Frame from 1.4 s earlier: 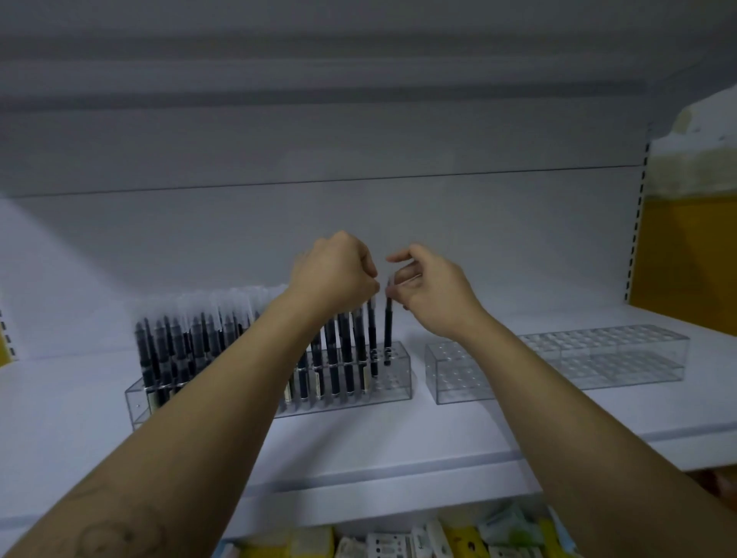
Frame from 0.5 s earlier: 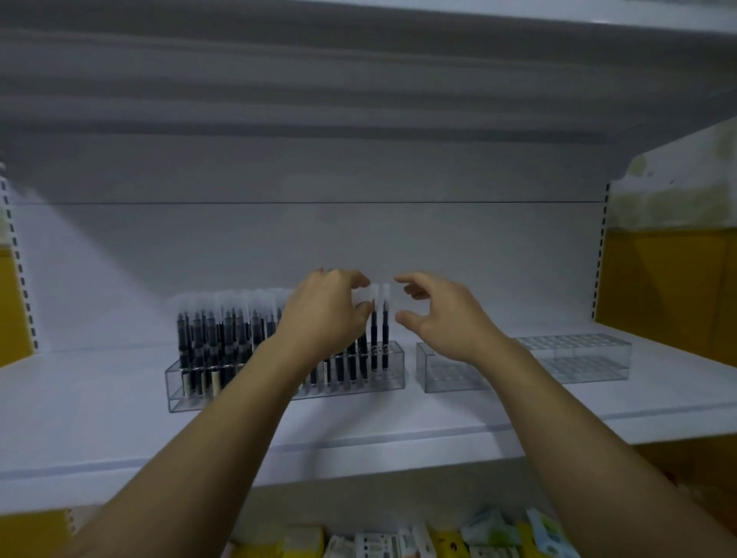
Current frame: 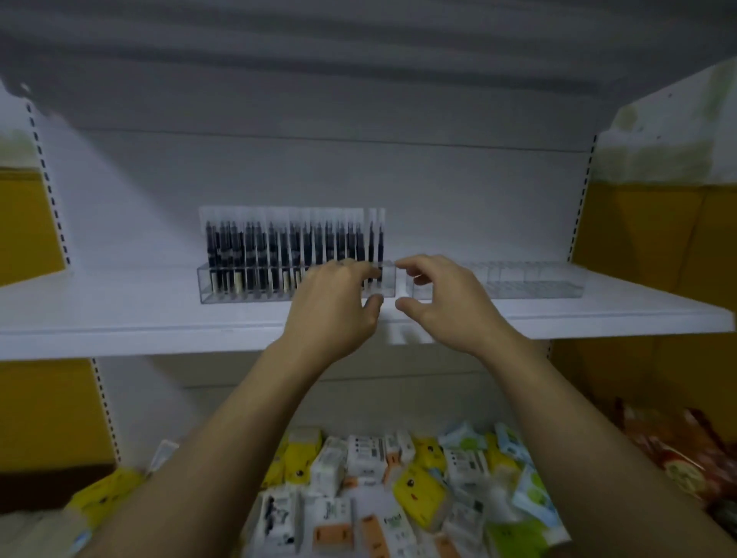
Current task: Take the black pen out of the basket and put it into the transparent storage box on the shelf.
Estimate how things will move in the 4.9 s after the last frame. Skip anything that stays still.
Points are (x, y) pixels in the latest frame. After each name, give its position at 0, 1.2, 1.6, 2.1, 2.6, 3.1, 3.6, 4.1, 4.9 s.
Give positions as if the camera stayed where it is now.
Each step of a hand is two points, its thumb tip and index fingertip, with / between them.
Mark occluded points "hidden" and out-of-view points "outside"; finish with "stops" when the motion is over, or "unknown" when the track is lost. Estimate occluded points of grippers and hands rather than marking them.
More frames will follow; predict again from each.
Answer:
left hand: (383, 290)/(380, 262) outside outside outside outside outside outside outside outside
right hand: (394, 297)/(394, 258) outside outside outside outside outside outside outside outside

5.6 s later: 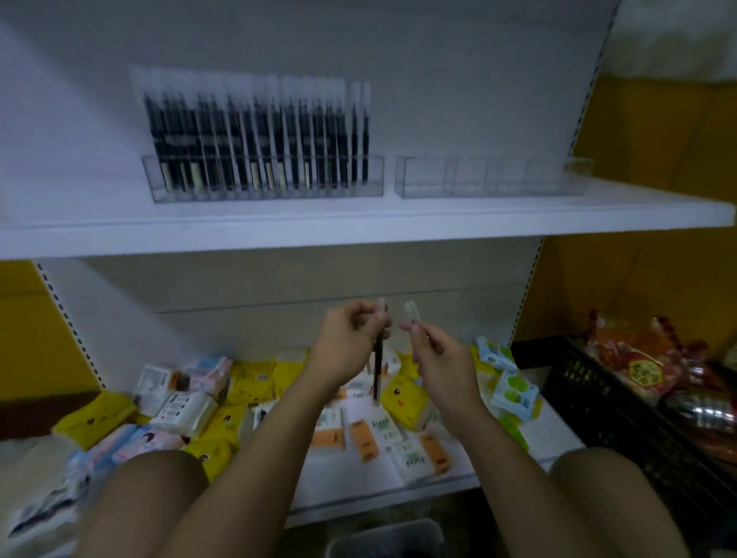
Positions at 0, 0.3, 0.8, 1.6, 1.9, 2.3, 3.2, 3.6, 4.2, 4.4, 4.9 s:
black pen with clear cap: (378, 354) (392, 281) (387, 162) (358, 103) (355, 130) stops
black pen with clear cap: (420, 342) (422, 277) (405, 162) (379, 96) (367, 125) (366, 134) stops
left hand: (384, 309)/(389, 316) (396, 227)/(399, 208) (393, 100)/(392, 77) (371, 43)/(366, 30) (360, 71)/(357, 69) (359, 77)/(356, 56) (355, 213)/(356, 186) (366, 333)/(363, 311) (371, 507)/(364, 490) (380, 536)/(369, 519) outside
right hand: (417, 322)/(399, 325) (413, 247)/(403, 248) (412, 108)/(420, 79) (384, 49)/(389, 20) (368, 71)/(365, 54) (369, 91)/(365, 55) (378, 221)/(377, 179) (384, 332)/(383, 303) (378, 505)/(383, 472) (382, 530)/(386, 505) (416, 552)/(413, 536)

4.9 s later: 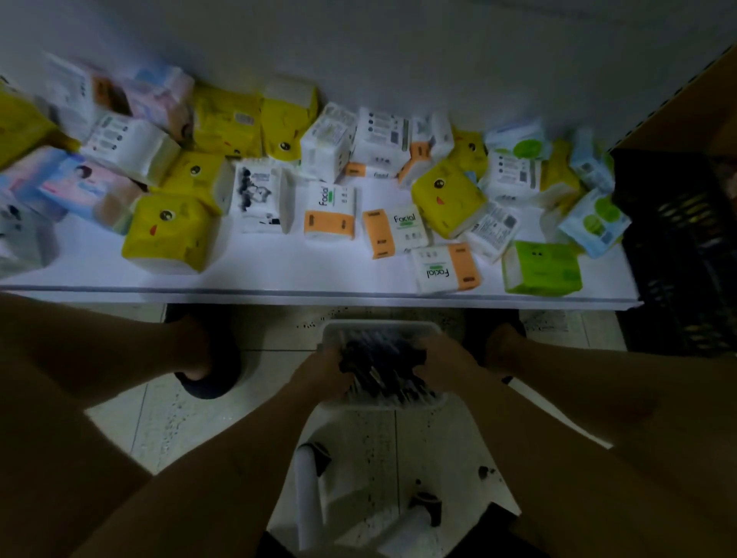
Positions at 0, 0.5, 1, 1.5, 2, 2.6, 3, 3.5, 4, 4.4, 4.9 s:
black pen with clear cap: hidden hidden hidden hidden hidden (360, 358) (381, 295) (415, 162) hidden hidden hidden
black pen with clear cap: hidden hidden hidden hidden hidden (416, 362) (434, 307) (512, 197) hidden hidden hidden
left hand: (352, 372)/(344, 364) (386, 388)/(383, 379) (401, 411)/(396, 383) (386, 399)/(381, 382) (376, 382)/(368, 373) (364, 358)/(372, 366) (379, 299)/(395, 313) (436, 135)/(450, 139) unknown
right hand: (415, 367)/(414, 349) (405, 395)/(403, 394) (413, 386)/(414, 376) (413, 397)/(408, 381) (412, 394)/(413, 393) (418, 381)/(414, 370) (435, 309)/(425, 311) (519, 173)/(485, 163) unknown

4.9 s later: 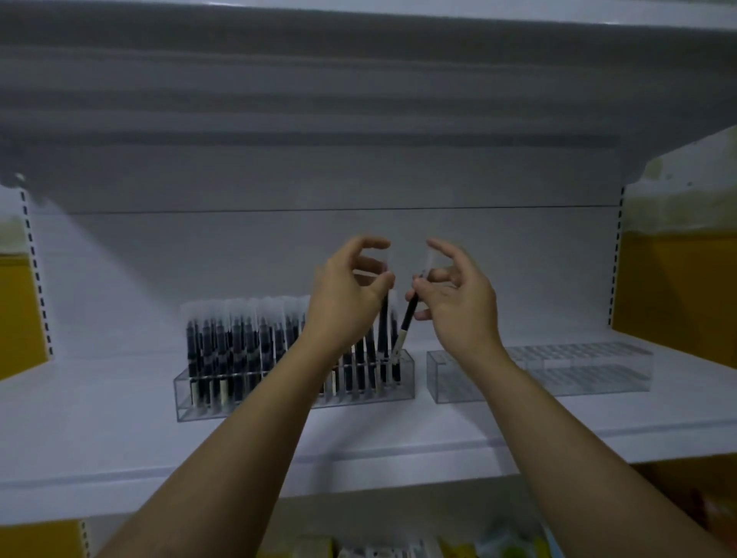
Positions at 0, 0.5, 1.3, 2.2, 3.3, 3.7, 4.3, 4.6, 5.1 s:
black pen with clear cap: (383, 313) (387, 319) (384, 337) (382, 341) (376, 353) (376, 353) hidden hidden hidden
black pen with clear cap: (410, 311) (403, 329) (399, 337) (395, 341) (390, 350) (390, 350) hidden hidden hidden
left hand: (394, 269)/(391, 241) (387, 266)/(384, 259) (385, 286)/(381, 279) (386, 284)/(380, 280) (372, 325)/(372, 295) (428, 470)/(423, 421) outside outside outside
right hand: (417, 279)/(426, 239) (400, 303)/(403, 273) (397, 305)/(391, 273) (405, 354)/(394, 283) (407, 355)/(414, 278) (445, 485)/(442, 407) outside outside outside

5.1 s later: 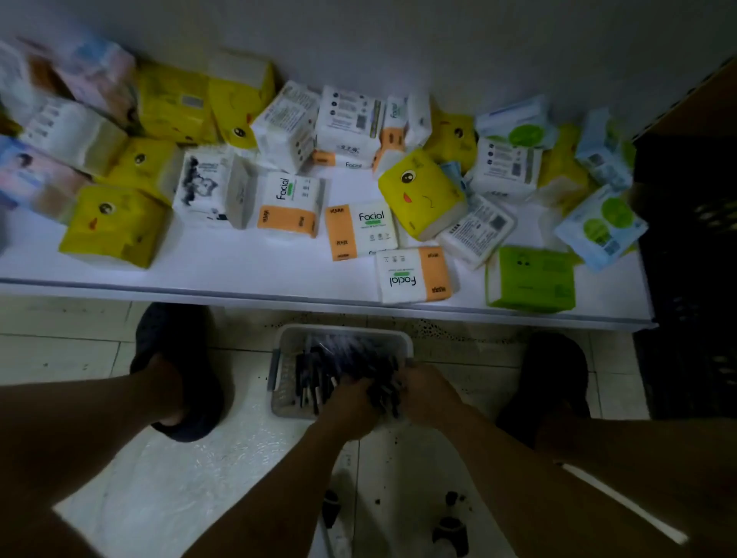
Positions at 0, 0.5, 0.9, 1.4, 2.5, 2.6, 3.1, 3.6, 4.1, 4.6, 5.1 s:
left hand: (379, 401)/(376, 379) (363, 383)/(362, 389) (353, 381)/(361, 379) (354, 324)/(361, 326) unknown
right hand: (400, 390)/(398, 393) (393, 393)/(387, 379) (400, 383)/(398, 386) (439, 340)/(429, 347) unknown

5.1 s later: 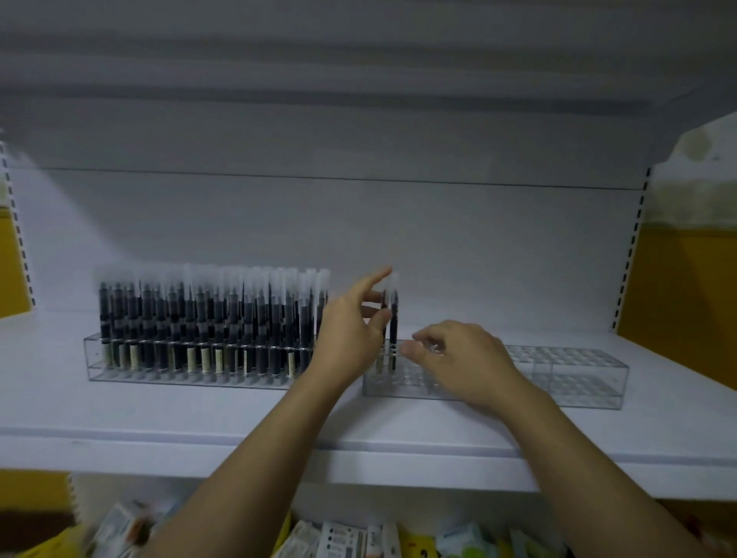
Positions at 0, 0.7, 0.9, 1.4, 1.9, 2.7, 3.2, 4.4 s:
left hand: (387, 307)/(390, 263) (389, 342)/(382, 285) (376, 388)/(377, 330) outside outside outside outside outside
right hand: (397, 344)/(412, 326) (389, 353)/(410, 281) (387, 403)/(402, 317) outside outside outside outside outside

